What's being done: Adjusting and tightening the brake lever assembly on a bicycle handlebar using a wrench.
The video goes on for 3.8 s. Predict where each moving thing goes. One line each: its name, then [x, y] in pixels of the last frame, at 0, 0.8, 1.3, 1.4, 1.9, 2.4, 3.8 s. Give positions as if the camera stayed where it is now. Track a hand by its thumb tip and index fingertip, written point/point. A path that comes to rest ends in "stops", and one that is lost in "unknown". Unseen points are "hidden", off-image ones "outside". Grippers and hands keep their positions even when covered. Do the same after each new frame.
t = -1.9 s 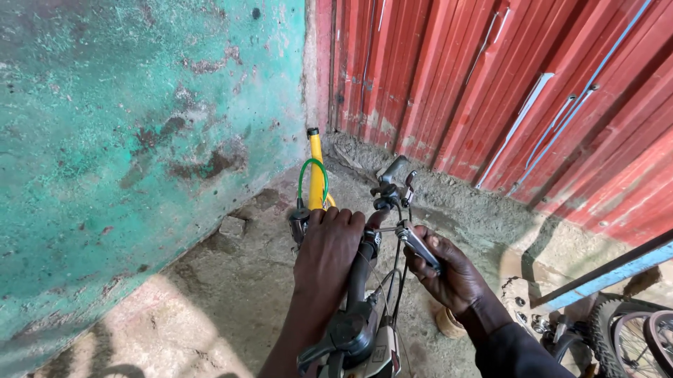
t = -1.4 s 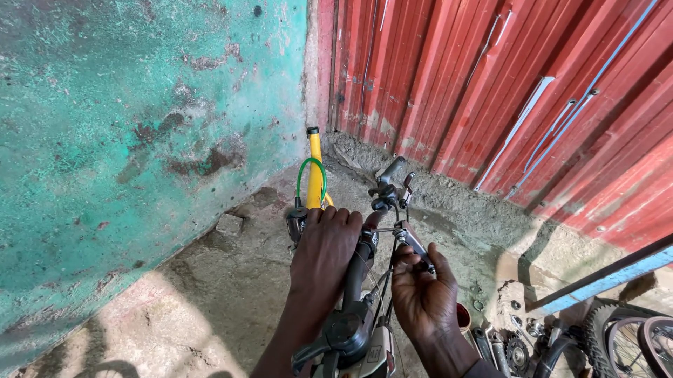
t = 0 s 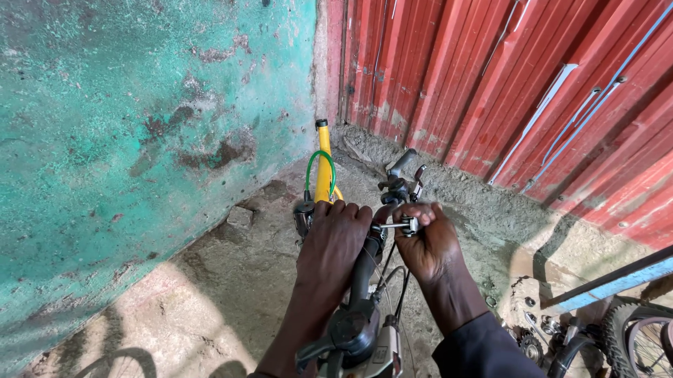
silver folding hex key tool: [408, 225] [405, 235] [402, 243] [394, 242] [387, 246] [400, 225] [401, 240]
black bicycle handlebar with brake levers: [374, 236] [369, 240] [345, 237] [340, 237] [348, 241] [361, 239] [349, 238]
left hand: [361, 244]/[362, 228] [366, 237]/[360, 229] [362, 245]/[337, 227] [359, 244]/[333, 225] [367, 244]/[341, 230] [364, 265]/[354, 232] [366, 249]/[345, 225]
right hand: [436, 209]/[433, 216] [392, 304]/[396, 299] [425, 260]/[409, 252] [421, 258]/[395, 253] [392, 270]/[393, 279] [418, 218]/[407, 223] [408, 261]/[382, 245]

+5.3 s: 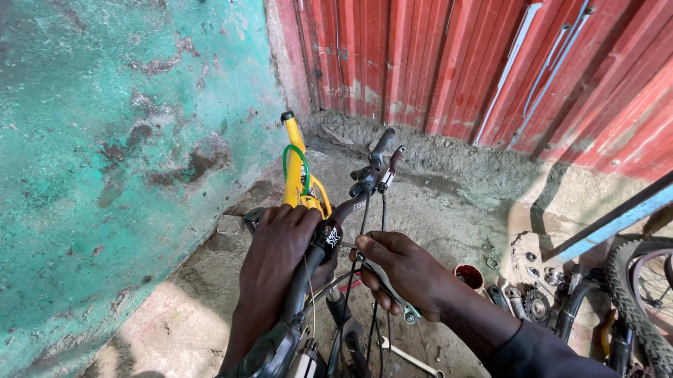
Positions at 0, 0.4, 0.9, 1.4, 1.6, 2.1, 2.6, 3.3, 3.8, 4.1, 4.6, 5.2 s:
silver folding hex key tool: [387, 286] [390, 288] [393, 289] [395, 293] [395, 294] [388, 287] [384, 268] [379, 245] [368, 258] [405, 271] [377, 260] [386, 257]
black bicycle handlebar with brake levers: [327, 236] [330, 234] [334, 233] [338, 233] [340, 231] [338, 232] [337, 231] [344, 230] [342, 234] stops
left hand: [322, 249]/[321, 230] [330, 252]/[324, 228] [333, 254]/[326, 226] [332, 257]/[328, 226] [328, 238]/[329, 224] [329, 234]/[327, 224] [324, 231]/[324, 221] [336, 241]/[331, 222] [342, 243]/[328, 224] [332, 234]/[329, 225] [355, 247]/[326, 231] [334, 237]/[322, 226]
right hand: [356, 238]/[362, 262] [357, 239]/[353, 269] [357, 242]/[356, 269] [356, 249]/[351, 275] [358, 244]/[355, 269] [362, 240]/[352, 251] [357, 241]/[355, 257] [370, 243]/[369, 255] [368, 250]/[386, 268] [369, 251]/[387, 281] [370, 268]/[389, 273] [382, 270]/[391, 256]

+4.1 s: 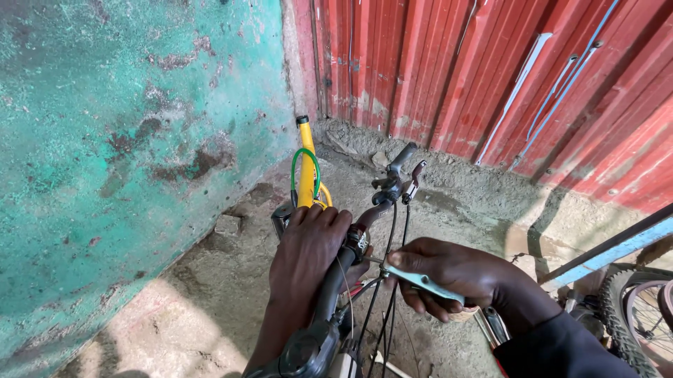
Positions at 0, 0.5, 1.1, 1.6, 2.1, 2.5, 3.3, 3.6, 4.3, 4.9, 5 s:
silver folding hex key tool: [421, 281] [392, 269] [400, 267] [392, 264] [396, 262] [392, 266] [404, 270] [398, 275] [412, 282] [397, 268] [405, 268]
left hand: [346, 240]/[343, 231] [369, 255]/[341, 236] [347, 243]/[337, 231] [365, 259]/[335, 233] [370, 255]/[339, 231] [374, 250]/[343, 233] [355, 252]/[344, 232] [339, 235]/[340, 229] [349, 269]/[354, 224] [350, 255]/[366, 219] [353, 257]/[367, 220]
right hand: [386, 259]/[401, 290] [385, 277]/[402, 283] [395, 280]/[406, 266] [393, 275]/[387, 256] [389, 270]/[399, 269] [391, 276]/[401, 276] [398, 279]/[413, 270] [393, 288]/[401, 288] [405, 275]/[394, 267] [388, 273]/[395, 268] [389, 277]/[398, 265]

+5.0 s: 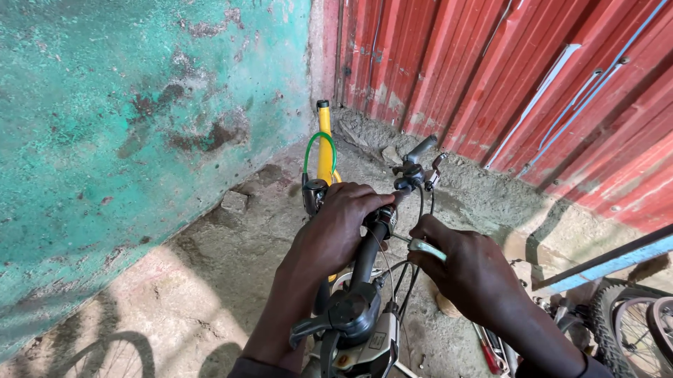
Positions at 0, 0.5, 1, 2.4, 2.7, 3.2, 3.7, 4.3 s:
silver folding hex key tool: [427, 249] [446, 273] [444, 278] [438, 279] [444, 268] [444, 277] [425, 239] [438, 249]
left hand: [378, 234]/[396, 200] [371, 233]/[396, 199] [382, 235]/[388, 203] [380, 223]/[389, 210] [370, 227]/[387, 206] [368, 239]/[392, 195] [366, 238]/[381, 200] [376, 239]/[396, 198]
right hand: [411, 256]/[420, 246] [420, 252]/[412, 240] [424, 251]/[419, 247] [421, 240]/[406, 237] [429, 231]/[409, 241] [423, 237]/[404, 236] [415, 243]/[404, 234] [436, 264]/[449, 274]

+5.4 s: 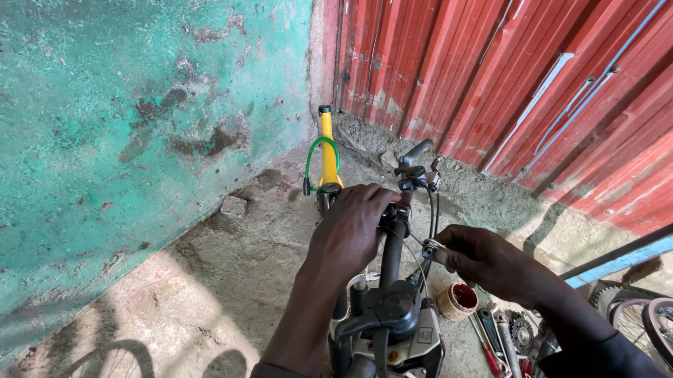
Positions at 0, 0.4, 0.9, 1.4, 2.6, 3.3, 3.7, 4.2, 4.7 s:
silver folding hex key tool: [434, 249] [441, 246] [460, 259] [441, 259] [427, 223] [439, 232] [433, 233] [442, 236] [444, 230]
left hand: [381, 237]/[399, 203] [381, 241]/[409, 206] [387, 238]/[417, 202] [401, 235]/[418, 199] [401, 244]/[408, 202] [412, 244]/[413, 203] stops
right hand: [436, 258]/[431, 254] [446, 253]/[432, 243] [444, 221]/[429, 223] [439, 218]/[429, 228] [418, 228]/[420, 214] [435, 240]/[432, 252] [439, 239]/[442, 245] [443, 242]/[462, 241] [438, 240]/[433, 227]

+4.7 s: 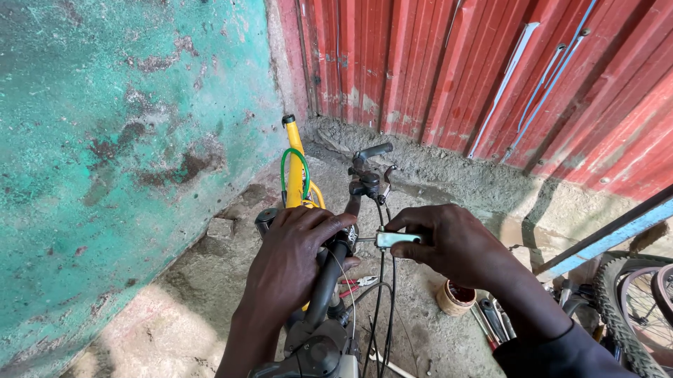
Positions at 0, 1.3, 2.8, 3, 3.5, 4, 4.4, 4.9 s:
silver folding hex key tool: [397, 239] [392, 241] [394, 244] [394, 237] [394, 240] [407, 258] [407, 268] [410, 261]
right hand: [391, 252]/[387, 237] [390, 254]/[397, 233] [385, 253]/[390, 241] [392, 250]/[384, 224] [393, 247]/[405, 236] [383, 231]/[381, 251] [388, 234]/[371, 246] [390, 238]/[381, 266]

